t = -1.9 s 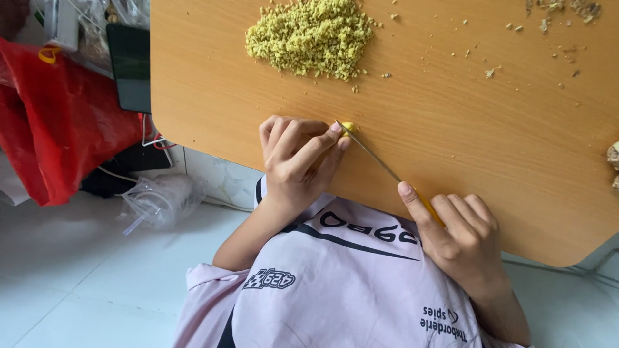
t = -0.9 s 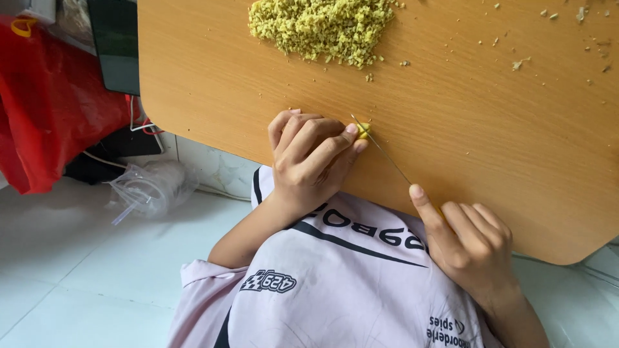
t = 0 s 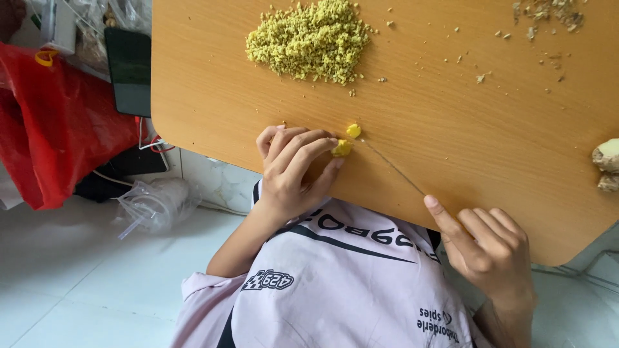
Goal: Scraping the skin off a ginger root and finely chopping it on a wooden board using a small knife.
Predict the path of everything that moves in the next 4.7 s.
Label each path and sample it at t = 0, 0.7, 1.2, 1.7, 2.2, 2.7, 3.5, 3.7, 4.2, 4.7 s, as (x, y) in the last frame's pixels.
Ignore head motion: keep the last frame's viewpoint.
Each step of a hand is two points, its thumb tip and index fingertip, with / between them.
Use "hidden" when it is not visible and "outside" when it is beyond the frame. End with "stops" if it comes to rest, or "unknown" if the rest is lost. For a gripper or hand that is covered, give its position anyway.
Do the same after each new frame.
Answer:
small knife with yellow handle: (422, 193) (493, 184) (502, 185) (505, 179) (451, 182) (438, 172) (400, 186) (406, 188) (409, 190) (407, 185)
peeled yellow ginger chunk: (341, 148) (407, 190) (428, 199) (436, 123) stops
thin yellow ginger slice: (354, 130) (354, 130) (354, 130) (357, 135) (360, 140) (357, 142) (359, 145) (362, 145) (362, 148) (363, 151)
left hand: (340, 156)/(336, 141) (411, 205)/(426, 174) (429, 211)/(450, 188) (432, 150)/(450, 110) (366, 137)/(371, 137) (348, 159)/(351, 152) (351, 163)/(359, 153) (350, 155)/(359, 142) (344, 157)/(360, 143) (346, 160)/(357, 145)
right hand: (458, 216)/(431, 196) (500, 207)/(511, 195) (504, 208)/(519, 195) (506, 204)/(524, 188) (465, 208)/(460, 187) (455, 199)/(445, 178) (423, 207)/(404, 194) (431, 198)/(407, 190) (445, 204)/(411, 193) (443, 194)/(409, 186)

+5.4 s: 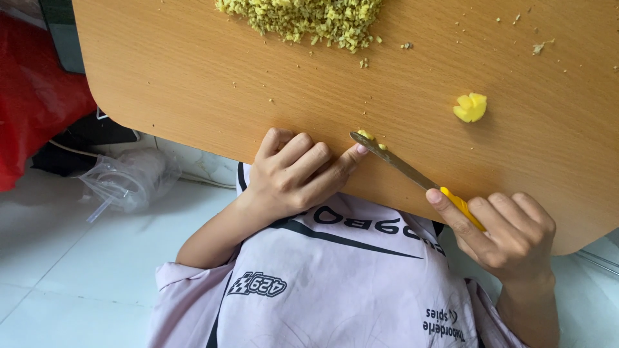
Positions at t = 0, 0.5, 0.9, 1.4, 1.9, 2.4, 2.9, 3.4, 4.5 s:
small knife with yellow handle: (427, 184) (427, 182) (432, 192) (429, 184) (443, 181) (434, 193) (416, 178) (434, 189) (435, 188)
left hand: (345, 145)/(362, 141) (347, 149)/(365, 139) (351, 146)/(354, 152) (350, 148)/(367, 142) (349, 144)/(365, 142) (352, 144)/(359, 147) (350, 144)/(361, 145) (347, 148)/(364, 143) (346, 144)/(360, 140)
right hand: (466, 191)/(432, 187) (469, 188)/(433, 184) (476, 199)/(438, 197) (474, 191)/(434, 186) (487, 192)/(453, 185) (478, 204)/(439, 197) (459, 187)/(420, 178) (483, 198)/(439, 193) (472, 202)/(443, 191)

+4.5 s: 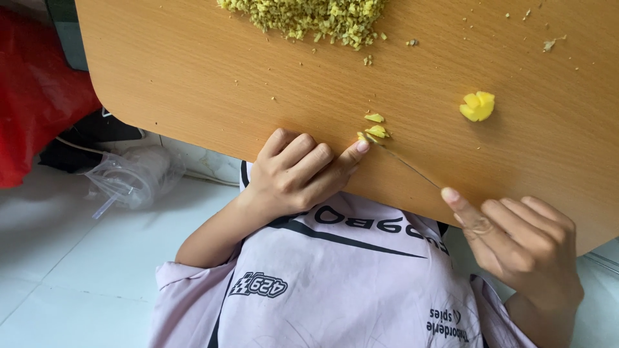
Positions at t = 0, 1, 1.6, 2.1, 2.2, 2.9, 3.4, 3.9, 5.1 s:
small knife with yellow handle: (437, 187) (423, 183) (438, 193) (433, 187) (432, 186) (466, 197) (491, 196) (486, 192) (430, 174)
thin yellow ginger slice: (365, 136) (363, 136) (363, 137) (364, 137) (364, 137) (382, 133) (393, 138) (387, 142) (355, 118)
left hand: (347, 142)/(361, 137) (348, 141)/(357, 141) (350, 140)/(357, 144) (349, 139)/(353, 147) (348, 144)/(361, 137) (354, 148)/(360, 136) (377, 144)/(393, 132) (376, 149)/(390, 138) (340, 128)/(340, 115)
right hand: (475, 201)/(446, 189) (467, 197)/(430, 182) (469, 202)/(444, 193) (478, 197)/(439, 185) (477, 199)/(440, 184) (492, 220)/(485, 200) (500, 221)/(514, 202) (498, 222)/(508, 201) (451, 203)/(449, 178)

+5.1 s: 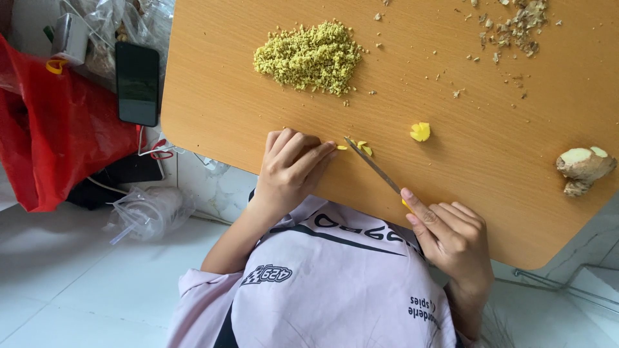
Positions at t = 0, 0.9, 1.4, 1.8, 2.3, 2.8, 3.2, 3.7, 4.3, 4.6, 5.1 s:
small knife with yellow handle: (396, 189) (378, 175) (379, 172) (373, 171) (372, 174) (368, 175) (371, 180) (372, 186) (372, 185) (380, 196) (377, 193)
right hand: (413, 211)/(407, 189) (395, 199)/(383, 181) (395, 197)/(385, 179) (391, 195)/(378, 177) (391, 198)/(377, 181) (392, 194)/(373, 180) (397, 193)/(374, 179) (398, 194)/(373, 189) (401, 198)/(377, 186) (404, 206)/(388, 197) (404, 206)/(381, 195)

